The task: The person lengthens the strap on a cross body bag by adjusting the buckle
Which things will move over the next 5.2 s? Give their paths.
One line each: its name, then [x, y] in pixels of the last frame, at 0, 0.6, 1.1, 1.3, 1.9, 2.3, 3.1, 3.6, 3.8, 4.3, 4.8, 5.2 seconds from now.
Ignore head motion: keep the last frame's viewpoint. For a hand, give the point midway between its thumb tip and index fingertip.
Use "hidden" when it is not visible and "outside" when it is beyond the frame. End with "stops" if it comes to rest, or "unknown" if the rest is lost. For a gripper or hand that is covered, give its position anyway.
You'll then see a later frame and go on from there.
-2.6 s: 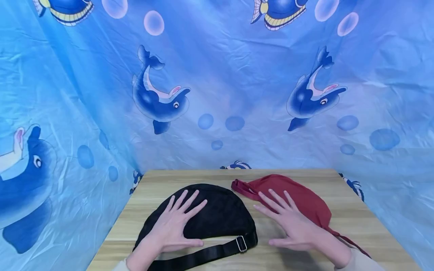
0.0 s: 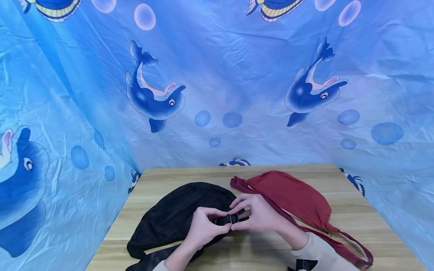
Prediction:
left hand: [227, 223] [227, 217] [229, 216] [231, 216] [233, 215] [233, 214] [228, 211] [226, 207] [227, 207] [226, 207] [226, 205] [225, 203]
right hand: [226, 223] [230, 217] [232, 216] [233, 216] [236, 215] [235, 213] [234, 208] [228, 199] [225, 201] [229, 192] [227, 192] [224, 209]

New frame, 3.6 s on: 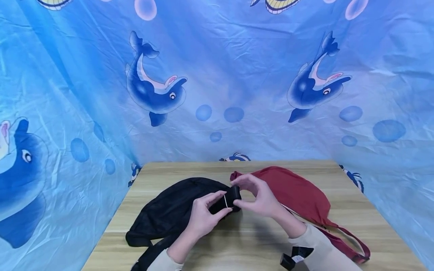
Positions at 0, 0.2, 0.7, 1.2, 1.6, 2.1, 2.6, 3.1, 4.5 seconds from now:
left hand: [227, 203] [228, 203] [227, 202] [227, 201] [226, 199] [225, 197] [225, 197] [224, 195] [222, 194]
right hand: [229, 195] [226, 196] [231, 187] [228, 188] [225, 204] [226, 206] [227, 206] [227, 205] [222, 193]

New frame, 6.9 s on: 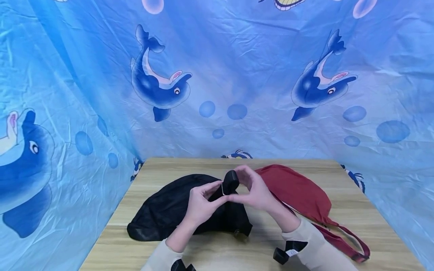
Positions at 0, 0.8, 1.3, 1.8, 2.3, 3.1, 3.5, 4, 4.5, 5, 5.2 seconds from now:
left hand: [224, 191] [224, 189] [222, 188] [224, 189] [223, 189] [227, 190] [228, 192] [232, 200] [227, 196] stops
right hand: [224, 187] [223, 202] [229, 201] [223, 201] [223, 199] [226, 200] [232, 192] [230, 201] [228, 193] [225, 190] [227, 185]

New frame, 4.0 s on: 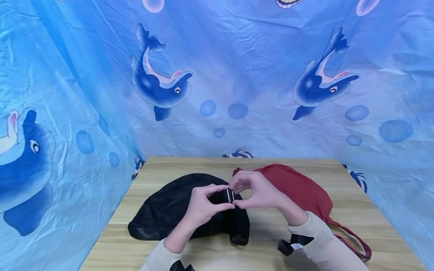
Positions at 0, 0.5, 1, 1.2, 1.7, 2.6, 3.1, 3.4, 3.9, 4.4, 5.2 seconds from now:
left hand: [229, 198] [225, 194] [225, 192] [225, 194] [221, 190] [217, 184] [219, 185] [220, 187] [221, 187] [221, 187] [225, 193]
right hand: [228, 199] [225, 190] [222, 187] [225, 183] [223, 186] [220, 204] [218, 201] [220, 199] [222, 199] [222, 204] [225, 195]

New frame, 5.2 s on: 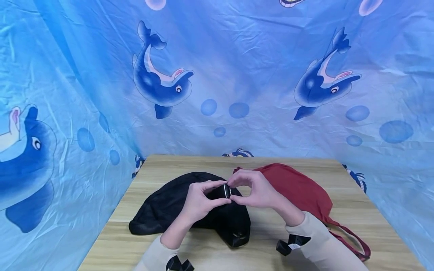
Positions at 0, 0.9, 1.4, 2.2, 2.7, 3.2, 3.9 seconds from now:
left hand: [225, 192] [227, 195] [223, 191] [223, 191] [220, 189] [217, 186] [219, 189]
right hand: [225, 194] [231, 191] [226, 185] [223, 182] [217, 203] [219, 205] [219, 200]

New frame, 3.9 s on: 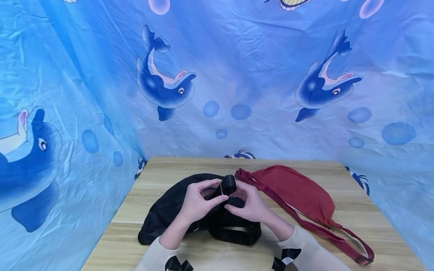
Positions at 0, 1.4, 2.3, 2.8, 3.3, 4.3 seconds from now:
left hand: [221, 189] [225, 192] [224, 193] [227, 196] [222, 193] [219, 191]
right hand: [220, 200] [226, 192] [223, 193] [227, 196] [222, 191] [220, 180]

